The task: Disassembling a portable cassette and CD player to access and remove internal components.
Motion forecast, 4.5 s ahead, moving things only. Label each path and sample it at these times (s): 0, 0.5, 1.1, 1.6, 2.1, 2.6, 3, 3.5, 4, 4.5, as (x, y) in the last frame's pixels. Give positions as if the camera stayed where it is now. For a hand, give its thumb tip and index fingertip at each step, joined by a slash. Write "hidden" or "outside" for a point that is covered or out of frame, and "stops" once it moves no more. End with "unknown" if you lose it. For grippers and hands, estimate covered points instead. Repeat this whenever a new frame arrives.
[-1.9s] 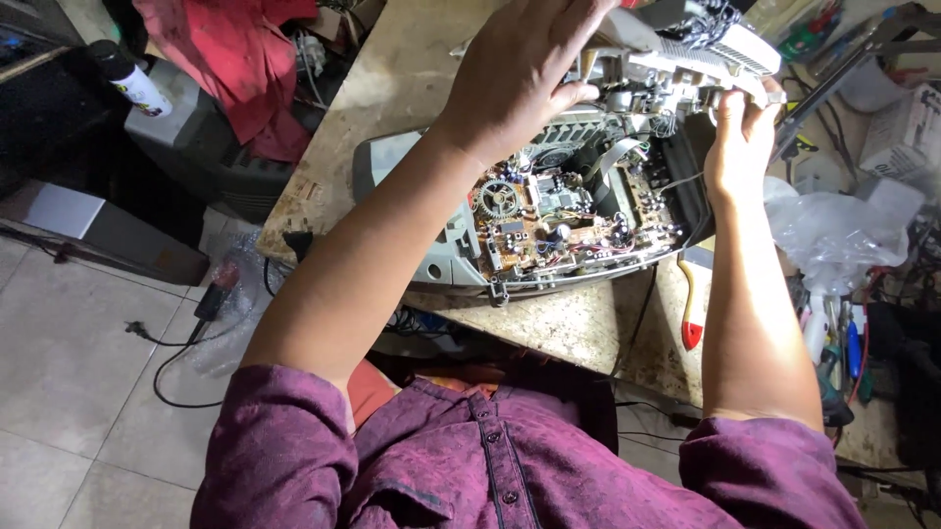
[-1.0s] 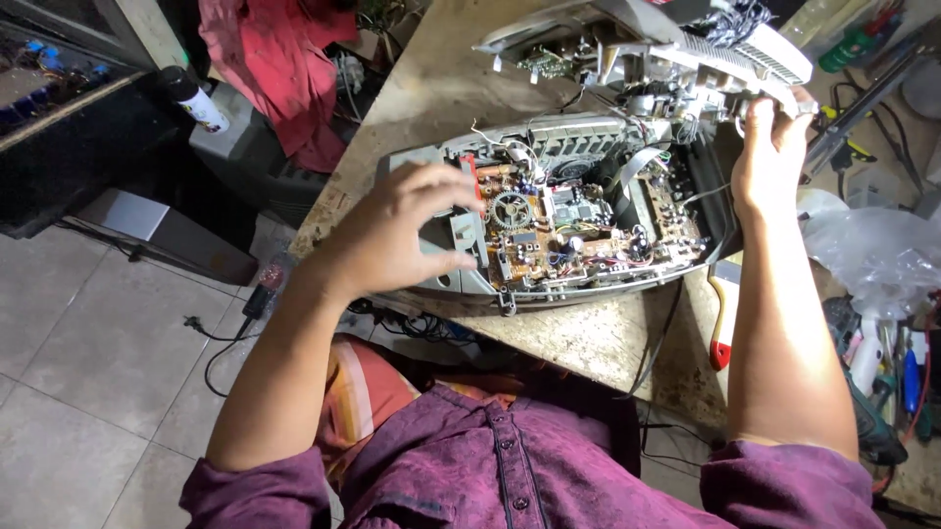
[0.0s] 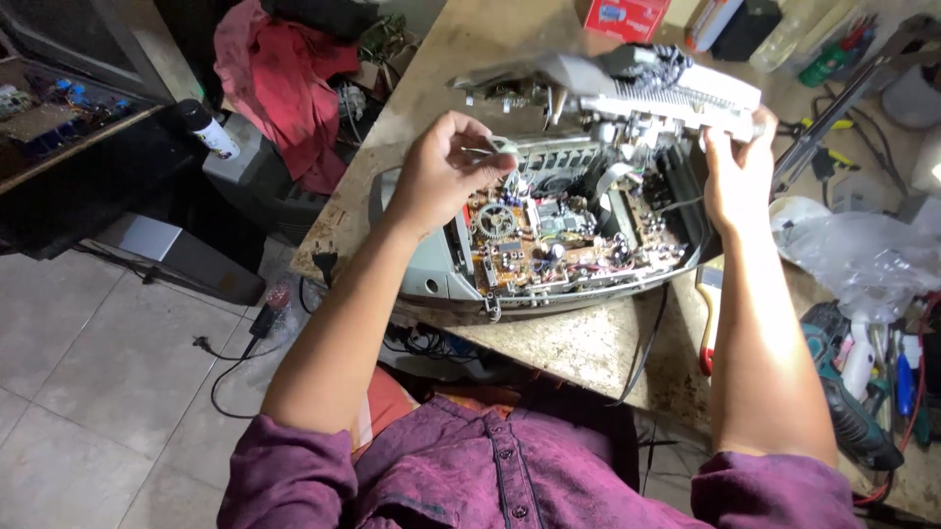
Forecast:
silver CD player top cover: (625, 91) (602, 149) (597, 159) (612, 147) (606, 164) (602, 177) (605, 180) (596, 180) (603, 192) (615, 188)
left hand: (509, 168)/(488, 141) (500, 173)/(514, 145) (485, 212)/(482, 174) (511, 183)/(506, 143) (513, 205)/(510, 168) (511, 222)/(507, 190) (502, 235)/(524, 203) (500, 238)/(505, 211) (514, 263)/(512, 240) (511, 295)/(514, 250)
right hand: (713, 132)/(744, 110) (693, 189)/(736, 147) (672, 226)/(714, 170) (680, 227)/(719, 185) (680, 235)/(717, 199) (686, 231)/(715, 201) (689, 229)/(716, 202) (685, 279)/(721, 236) (619, 292)/(577, 286) (612, 287)/(585, 277)

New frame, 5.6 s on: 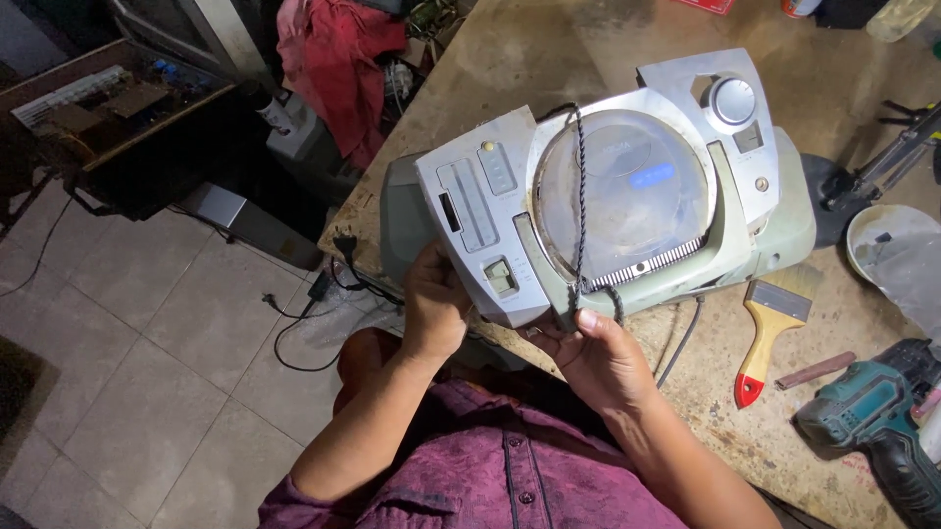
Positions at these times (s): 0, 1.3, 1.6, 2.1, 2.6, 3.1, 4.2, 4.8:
silver CD player top cover: (603, 194) (600, 198) (601, 194) (602, 194) (604, 194) (600, 199) (608, 167) (595, 138)
small grey plastic slider piece: hidden hidden hidden hidden hidden hidden (495, 202) (476, 201)
left hand: (494, 265)/(475, 262) (490, 298)/(498, 275) (483, 284)/(495, 271) (488, 284)/(500, 278) (484, 281)/(493, 273) (482, 286)/(492, 277) (483, 193)/(507, 170) (450, 212)/(469, 196)
right hand: (584, 309)/(548, 295) (599, 312)/(562, 295) (601, 311)/(561, 295) (602, 309)/(558, 289) (603, 309)/(560, 289) (606, 308)/(563, 293) (623, 215)/(691, 176) (616, 189)/(648, 131)

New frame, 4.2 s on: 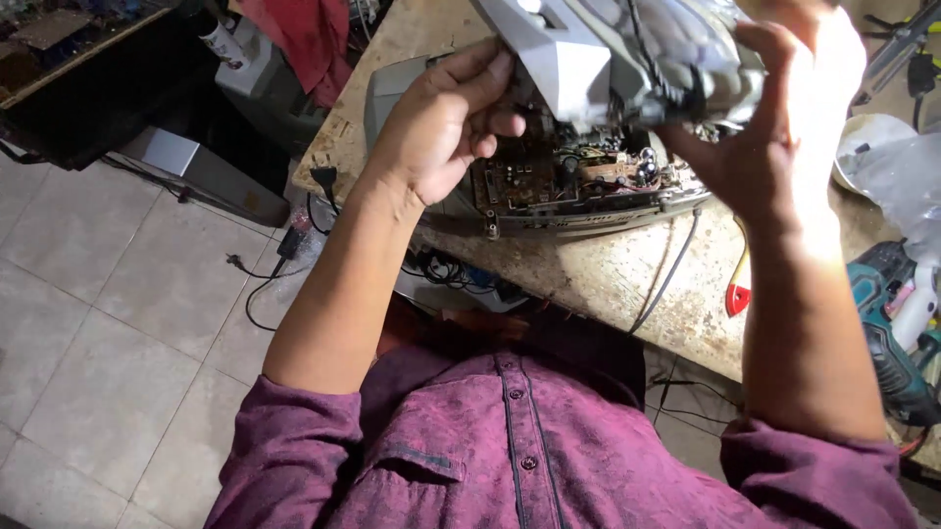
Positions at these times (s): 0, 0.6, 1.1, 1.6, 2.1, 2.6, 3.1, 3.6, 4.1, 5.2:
silver CD player top cover: (625, 56) (606, 31) (649, 46) (652, 58) stops
small grey plastic slider piece: (515, 85) (488, 93) (482, 134) (478, 155) (481, 176) (502, 154) (478, 160) (478, 164) (485, 172) (477, 134)
left hand: (504, 72)/(527, 47) (459, 107)/(481, 87) (460, 138)/(481, 127) (460, 140)/(475, 144) (479, 164)/(497, 170) (472, 151)/(487, 112) (478, 171)/(479, 144) (471, 173)/(473, 154) (474, 190)/(478, 156) (460, 113)/(470, 113)
right hand: (649, 99)/(731, 41) (639, 74)/outside (637, 84)/(642, 53) (623, 166)/(625, 113) (501, 217)/(513, 185) (521, 181)/(526, 166) (502, 181)/(502, 170) (496, 186)/(497, 175) (539, 212)/(542, 195) (568, 251)/(568, 242)

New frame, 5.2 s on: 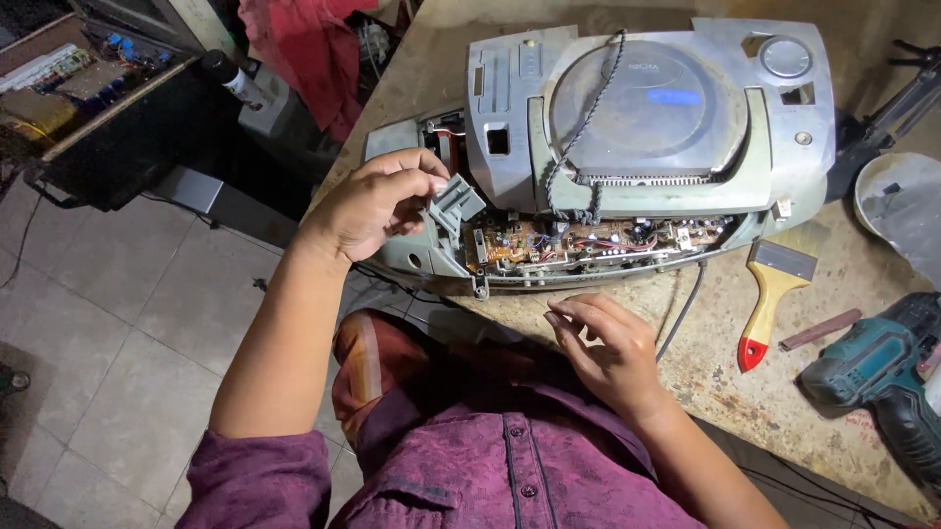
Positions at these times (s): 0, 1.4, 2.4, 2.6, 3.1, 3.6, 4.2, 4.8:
silver CD player top cover: (647, 118) (639, 115) (635, 30) (632, 40) (642, 13) (617, 11) (626, 28) (626, 28)
small grey plastic slider piece: (454, 206) (434, 210) (426, 198) (428, 205) (433, 213) (432, 211) (461, 228) (428, 201)
left hand: (436, 187)/(446, 186) (415, 191)/(418, 198) (404, 190)/(406, 186) (407, 195)/(414, 191) (414, 204)/(421, 202) (414, 206)/(420, 204) (449, 234)/(445, 221) (426, 211)/(418, 193)
right hand: (553, 317)/(552, 309) (642, 227)/(652, 172) (701, 73)/outside (682, 74)/outside (687, 59)/outside (673, 36)/outside (517, 251)/(522, 223) (474, 257)/(488, 248)

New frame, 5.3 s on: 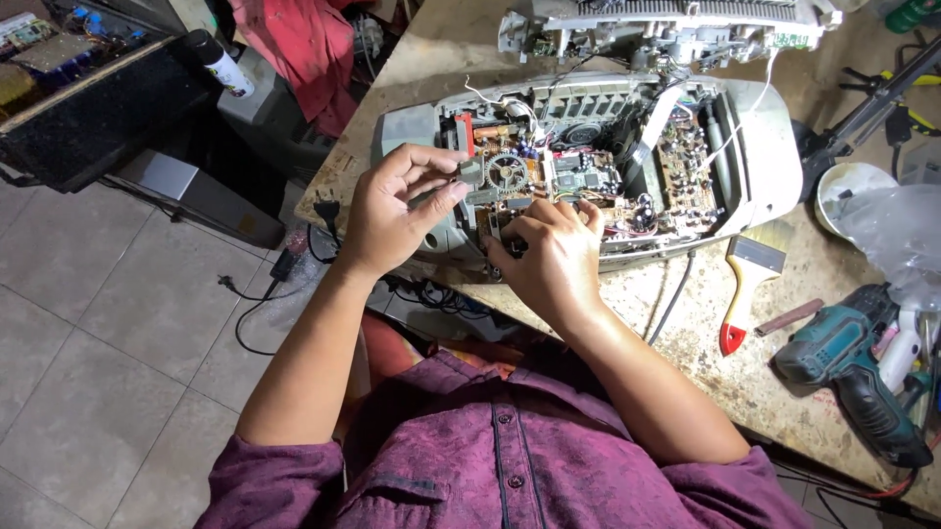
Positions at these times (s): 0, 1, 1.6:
small grey plastic slider piece: (469, 179) (443, 162) (448, 144)
left hand: (466, 187)/(455, 169) (430, 170)/(421, 156) (439, 161)/(468, 159)
right hand: (490, 241)/(508, 242) (497, 226)/(503, 212) (505, 203)/(511, 139)

